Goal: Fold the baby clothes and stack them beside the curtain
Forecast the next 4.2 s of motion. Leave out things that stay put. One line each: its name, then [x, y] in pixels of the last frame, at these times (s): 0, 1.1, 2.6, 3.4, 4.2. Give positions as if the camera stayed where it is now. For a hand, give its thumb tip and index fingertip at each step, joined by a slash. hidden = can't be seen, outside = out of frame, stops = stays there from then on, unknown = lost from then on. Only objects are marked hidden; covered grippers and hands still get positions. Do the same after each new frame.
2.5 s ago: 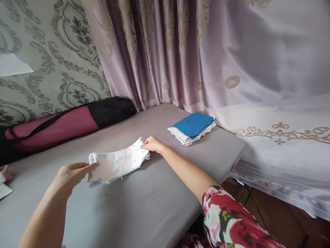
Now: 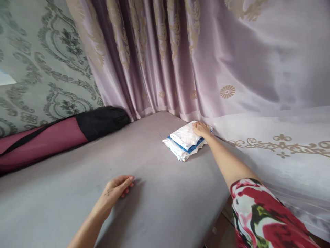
folded white baby garment: [186, 134] hidden [179, 139] stops
pale pink long-sleeved baby shirt: hidden outside [18, 189] [73, 169] [83, 177]
left hand: [136, 177]/[135, 181] outside outside [56, 159]/[53, 154] [47, 167]/[49, 177]
right hand: [194, 124]/[194, 124] [142, 154]/[141, 153] [106, 171]/[103, 171] [109, 149]/[112, 149] [117, 143]/[118, 143]

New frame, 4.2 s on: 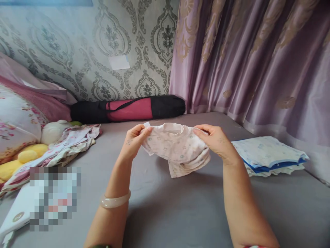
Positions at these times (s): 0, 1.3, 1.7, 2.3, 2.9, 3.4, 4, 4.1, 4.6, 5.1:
pale pink long-sleeved baby shirt: [176, 147] [157, 127] [157, 122] [151, 128] [157, 171] [157, 165] [157, 161] [157, 161] [159, 158] [156, 157]
right hand: [194, 130]/[191, 130] [182, 92]/[182, 97] [182, 91]/[183, 96] [191, 98]/[190, 101] [175, 136]/[175, 138] [170, 136]/[171, 136] [163, 132]/[165, 131] [162, 131]/[165, 131] [192, 145]/[195, 149] [198, 151]/[199, 152]

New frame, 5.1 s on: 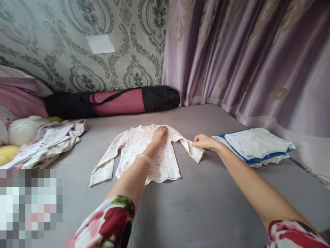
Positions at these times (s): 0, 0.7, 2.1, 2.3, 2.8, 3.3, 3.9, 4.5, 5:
left hand: [166, 132]/[169, 130] [172, 134]/[170, 129] [148, 143]/[148, 138] [124, 145]/[124, 142] [104, 154]/[102, 154] [103, 168]/[103, 165] unknown
right hand: [193, 145]/[194, 146] [206, 131]/[203, 131] [190, 132]/[192, 128] [178, 132]/[179, 126] [148, 133]/[152, 127] [136, 136]/[136, 128] [124, 139]/[128, 132] [122, 140]/[125, 133] [112, 142]/[122, 133]

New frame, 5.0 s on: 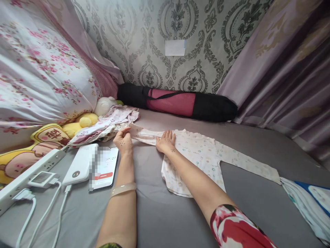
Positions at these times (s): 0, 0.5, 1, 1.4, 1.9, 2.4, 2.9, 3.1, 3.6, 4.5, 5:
pale pink long-sleeved baby shirt: [192, 161] [190, 162] [189, 164] [189, 164] [189, 164] [189, 164] [195, 166] stops
left hand: [128, 133]/[130, 127] [134, 133]/[137, 126] [166, 142]/[170, 139] [171, 145]/[173, 144] [173, 149]/[174, 145] [163, 144]/[159, 153] [177, 179]/[167, 181] [171, 179]/[161, 180] [168, 165]/[164, 168] [182, 169]/[182, 157] [187, 191]/[188, 186]
right hand: [158, 137]/[166, 131] [139, 133]/[146, 129] [176, 134]/[181, 129] [180, 133]/[183, 128] [197, 142]/[199, 135] [225, 176]/[227, 187] [221, 199]/[232, 213] [224, 201]/[237, 213] [220, 184]/[222, 191] [199, 177]/[199, 162] [218, 245]/[199, 220]

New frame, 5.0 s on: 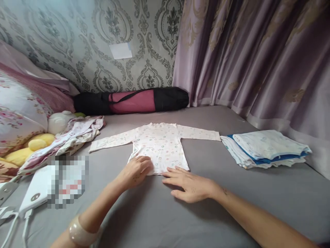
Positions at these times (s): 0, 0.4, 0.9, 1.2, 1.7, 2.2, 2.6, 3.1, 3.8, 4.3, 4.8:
pale pink long-sleeved baby shirt: [158, 147] [158, 147] [157, 149] [157, 147] [162, 147] [164, 147] [165, 148] [163, 149] [162, 149] [162, 149] [159, 151]
left hand: [152, 168]/[155, 165] [177, 148]/[178, 144] [180, 144]/[179, 143] [177, 136]/[177, 131] [180, 135]/[178, 126] [182, 135]/[178, 124] [157, 122]/[160, 128] [158, 132]/[156, 131] [144, 129]/[141, 125] [141, 129]/[140, 125] [154, 132]/[151, 129]
right hand: [173, 192]/[162, 184] [195, 131]/[192, 131] [213, 133]/[212, 132] [209, 131]/[208, 130] [208, 115]/[209, 115] [193, 113]/[194, 114] [172, 120]/[170, 119] [192, 118]/[183, 120] [174, 134]/[172, 127] [173, 134]/[173, 129] [156, 133]/[158, 127]

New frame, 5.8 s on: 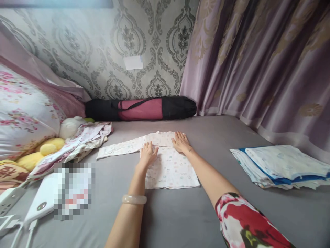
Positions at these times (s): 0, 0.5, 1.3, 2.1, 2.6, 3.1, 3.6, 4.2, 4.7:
left hand: [156, 147]/[152, 141] [153, 146]/[151, 142] [143, 143]/[143, 140] [129, 144]/[128, 142] [111, 149]/[105, 149] unknown
right hand: [172, 138]/[176, 132] [168, 138]/[170, 132] [151, 139]/[153, 133] [145, 142]/[147, 136] [146, 141]/[147, 136] [144, 142]/[145, 136] [139, 146]/[139, 139] [171, 132]/[162, 138] [169, 133]/[170, 131]

